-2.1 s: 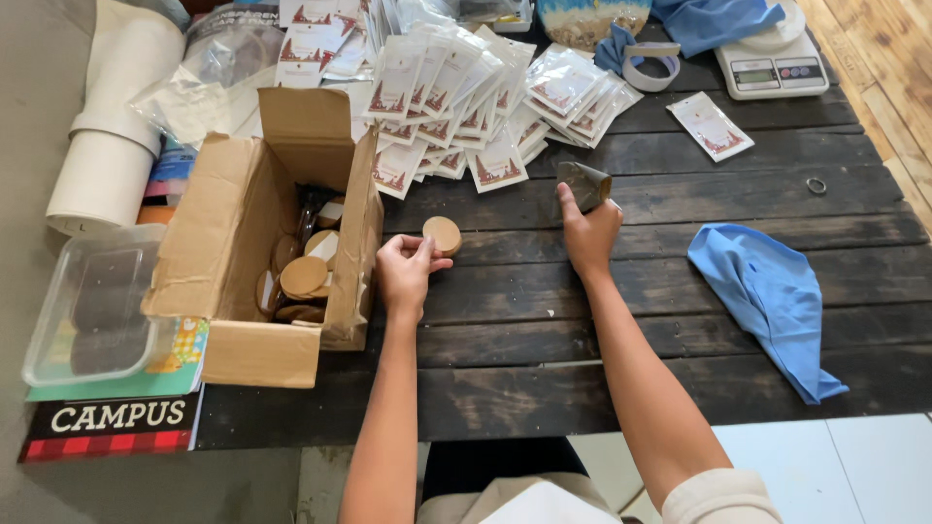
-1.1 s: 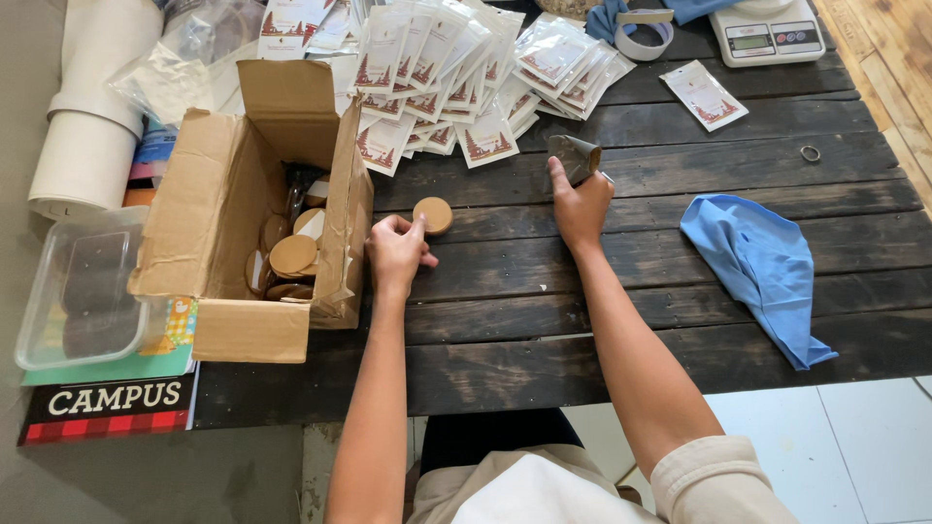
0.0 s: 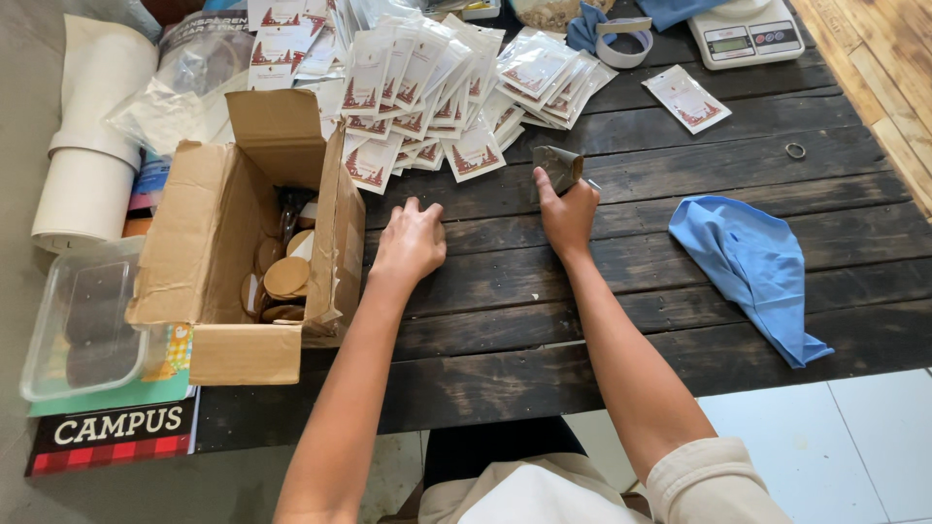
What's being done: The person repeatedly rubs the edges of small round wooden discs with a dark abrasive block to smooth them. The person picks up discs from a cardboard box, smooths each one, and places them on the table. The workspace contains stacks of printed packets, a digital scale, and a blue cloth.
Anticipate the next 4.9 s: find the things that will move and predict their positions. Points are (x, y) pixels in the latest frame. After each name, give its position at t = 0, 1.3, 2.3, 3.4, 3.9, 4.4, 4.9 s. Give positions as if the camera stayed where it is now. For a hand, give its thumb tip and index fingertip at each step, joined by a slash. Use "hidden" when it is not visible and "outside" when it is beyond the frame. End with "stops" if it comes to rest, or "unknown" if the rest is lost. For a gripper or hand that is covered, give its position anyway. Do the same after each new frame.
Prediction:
round wooden disc: hidden hidden hidden hidden (262, 231) (330, 199) (512, 212)
left hand: (440, 242)/(436, 225) (427, 219)/(423, 204) (430, 232)/(433, 215) (288, 233)/(295, 240) (240, 220)/(236, 228) (294, 223)/(281, 235) (496, 196)/(502, 198)

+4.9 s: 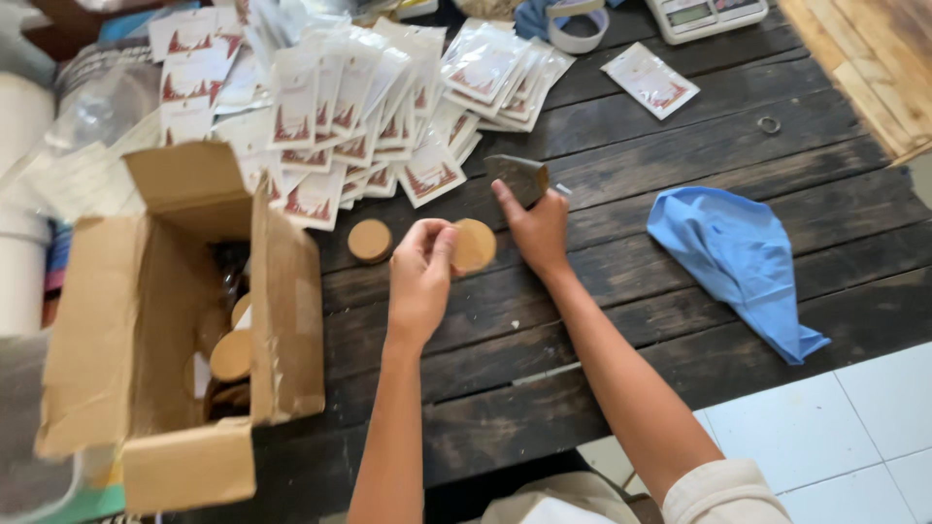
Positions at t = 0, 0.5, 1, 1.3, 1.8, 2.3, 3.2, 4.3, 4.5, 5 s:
round wooden disc: (470, 245) (476, 194) (473, 191) (476, 191) (471, 192) (465, 192) (478, 197) (479, 194) (461, 192) (463, 194)
left hand: (450, 231)/(457, 230) (470, 194)/(470, 188) (463, 189)/(467, 185) (471, 189)/(475, 181) (463, 185)/(473, 179) (458, 185)/(469, 184) (469, 192)/(478, 190) (469, 188)/(479, 192) (457, 184)/(469, 186) (458, 188)/(470, 190)
right hand: (497, 183)/(508, 187) (505, 175)/(509, 180) (501, 169)/(510, 188) (497, 170)/(508, 200) (491, 178)/(507, 206) (491, 185)/(506, 208) (498, 180)/(508, 203) (492, 181)/(504, 207) (482, 184)/(498, 214) (482, 186)/(499, 214)

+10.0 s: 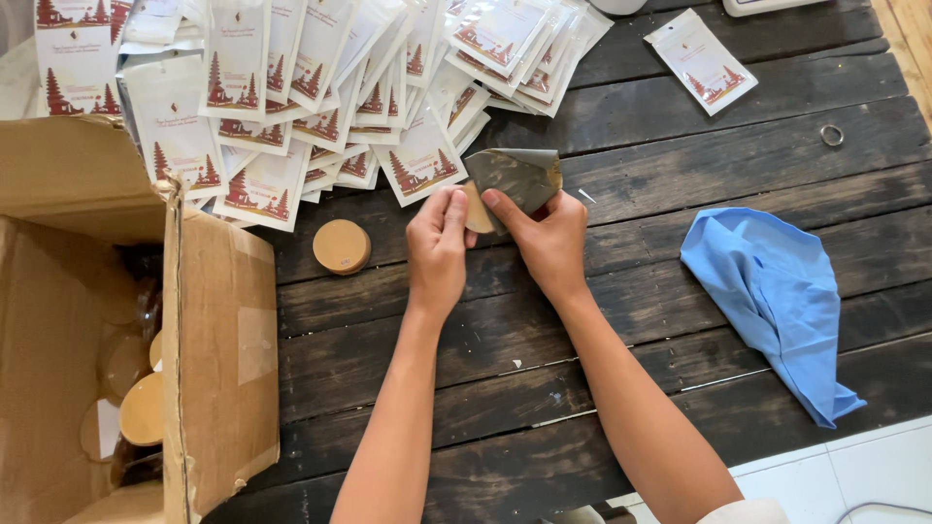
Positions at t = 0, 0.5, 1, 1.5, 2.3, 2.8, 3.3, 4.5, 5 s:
round wooden disc: (475, 208) (485, 220) (481, 220) (482, 203) (492, 224) (472, 214) (476, 216) (485, 212) (468, 199)
left hand: (461, 194)/(483, 206) (475, 199)/(491, 216) (466, 197)/(483, 216) (467, 197)/(489, 180) (475, 206)/(497, 209) (455, 199)/(479, 198) (456, 202)/(478, 198) (475, 207)/(482, 187) (458, 196)/(466, 171)

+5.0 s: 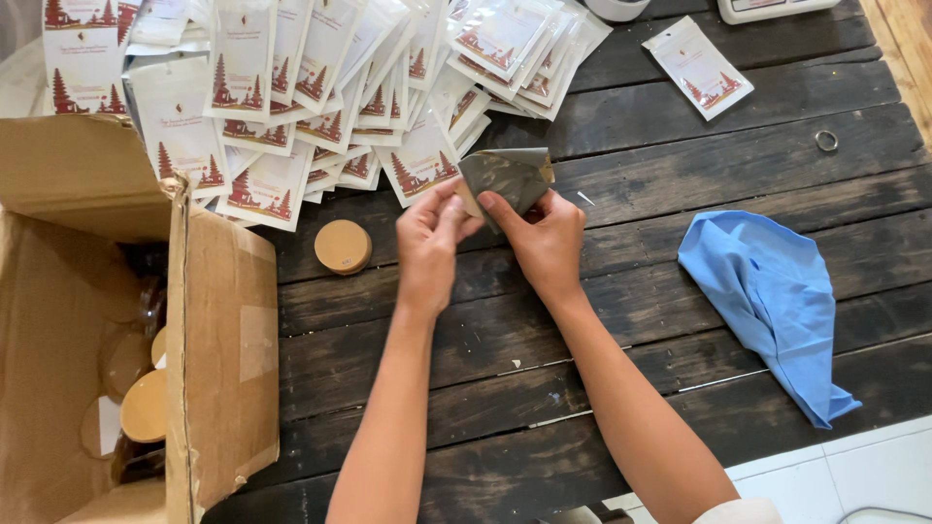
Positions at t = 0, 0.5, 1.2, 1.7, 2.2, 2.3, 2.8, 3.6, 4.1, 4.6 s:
round wooden disc: (469, 201) (480, 210) (485, 213) (486, 211) (471, 203) (491, 214) (467, 201) (479, 209) (477, 205) (484, 211)
left hand: (458, 197)/(466, 174) (471, 206)/(483, 185) (471, 211)/(480, 190) (476, 206)/(486, 184) (457, 202)/(467, 179) (480, 212)/(491, 191) (455, 202)/(463, 177) (469, 209)/(479, 186) (465, 203)/(476, 183) (473, 210)/(480, 189)

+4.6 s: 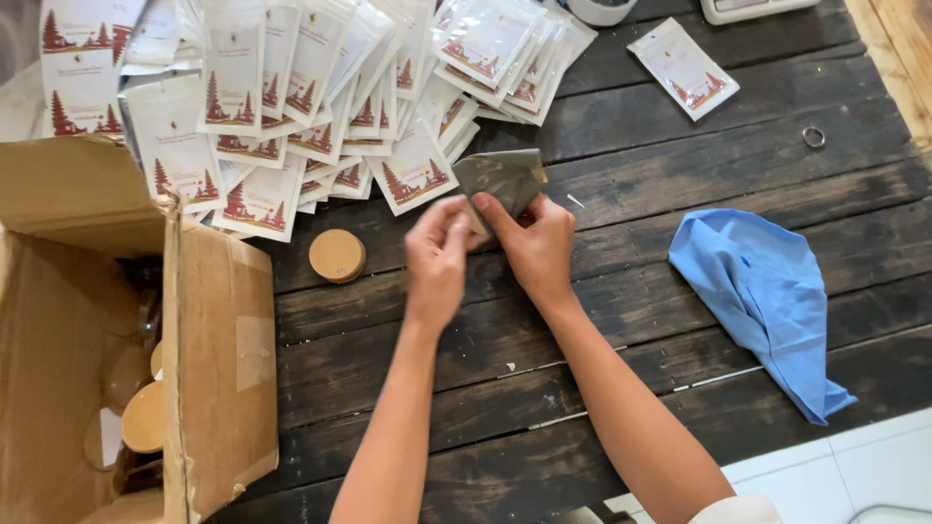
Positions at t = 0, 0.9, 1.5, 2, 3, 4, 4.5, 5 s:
round wooden disc: (475, 217) (454, 206) (468, 212) (479, 219) (481, 212) (463, 204) (460, 211) (475, 218)
dark folded sandpaper: (501, 179) (494, 184) (499, 182) (503, 182) (529, 170) (509, 177) stops
left hand: (464, 216)/(470, 196) (440, 205)/(447, 183) (460, 210)/(470, 190) (468, 217)/(478, 196) (453, 213)/(464, 189) (448, 200)/(462, 189) (447, 205)/(461, 199) (461, 216)/(475, 212)
right hand: (476, 198)/(500, 213) (472, 199)/(495, 222) (477, 200)/(502, 229) (482, 196)/(500, 223) (516, 175)/(517, 207) (491, 188)/(505, 212) stops

